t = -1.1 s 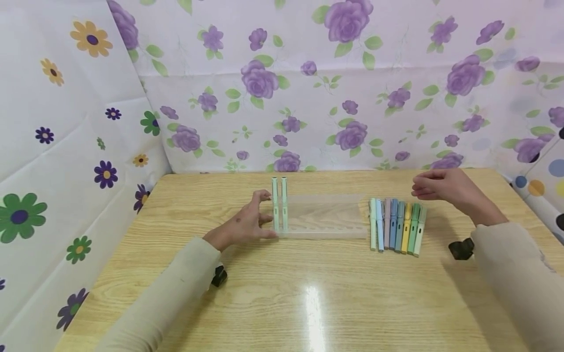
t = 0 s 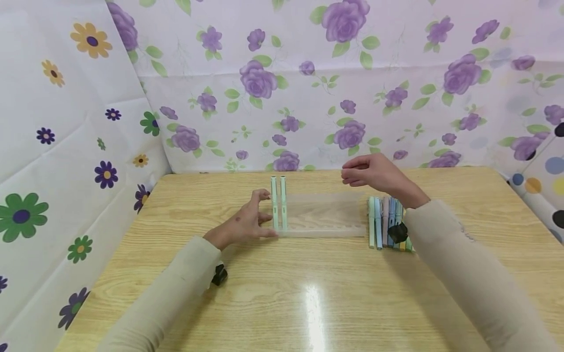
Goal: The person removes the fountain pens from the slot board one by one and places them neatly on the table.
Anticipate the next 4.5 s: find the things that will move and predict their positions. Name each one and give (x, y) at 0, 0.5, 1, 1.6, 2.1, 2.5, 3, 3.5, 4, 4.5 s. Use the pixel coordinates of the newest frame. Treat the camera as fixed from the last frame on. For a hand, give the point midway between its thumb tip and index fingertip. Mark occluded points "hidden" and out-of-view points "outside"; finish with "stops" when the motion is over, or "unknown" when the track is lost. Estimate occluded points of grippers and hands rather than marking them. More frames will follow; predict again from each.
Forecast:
pale green fountain pen: (284, 204) (284, 204) (284, 204) (284, 204) (284, 203) (285, 201) (295, 196) (315, 196) (345, 199) (373, 204)
right hand: (339, 172) (317, 175) (301, 176) (284, 179) (280, 180) (281, 178) (291, 169) (313, 165) (341, 168) (369, 174)

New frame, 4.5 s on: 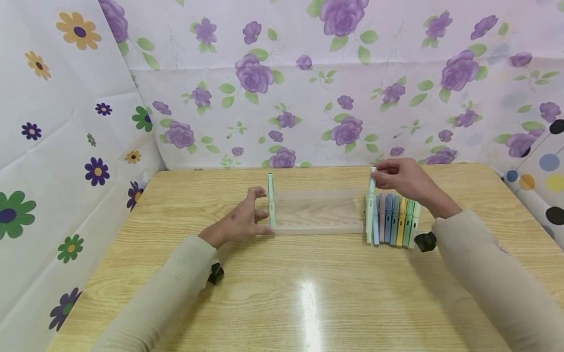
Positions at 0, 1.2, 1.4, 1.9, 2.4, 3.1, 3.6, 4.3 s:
pale green fountain pen: (370, 201) (419, 216) (422, 220) (419, 224) stops
right hand: (366, 171) (417, 188) (420, 192) (419, 197) (416, 201) (420, 201) (417, 183) (373, 172)

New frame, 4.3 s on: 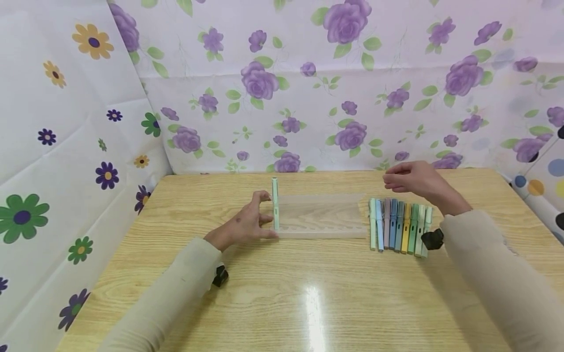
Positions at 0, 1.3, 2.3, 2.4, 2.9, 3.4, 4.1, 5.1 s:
pale green fountain pen: (276, 205) (276, 205) (276, 205) (276, 205) (276, 205) (276, 205) (285, 197) (349, 196)
right hand: (377, 176) (315, 175) (284, 183) (282, 183) (276, 181) (272, 182) (281, 172) (350, 168)

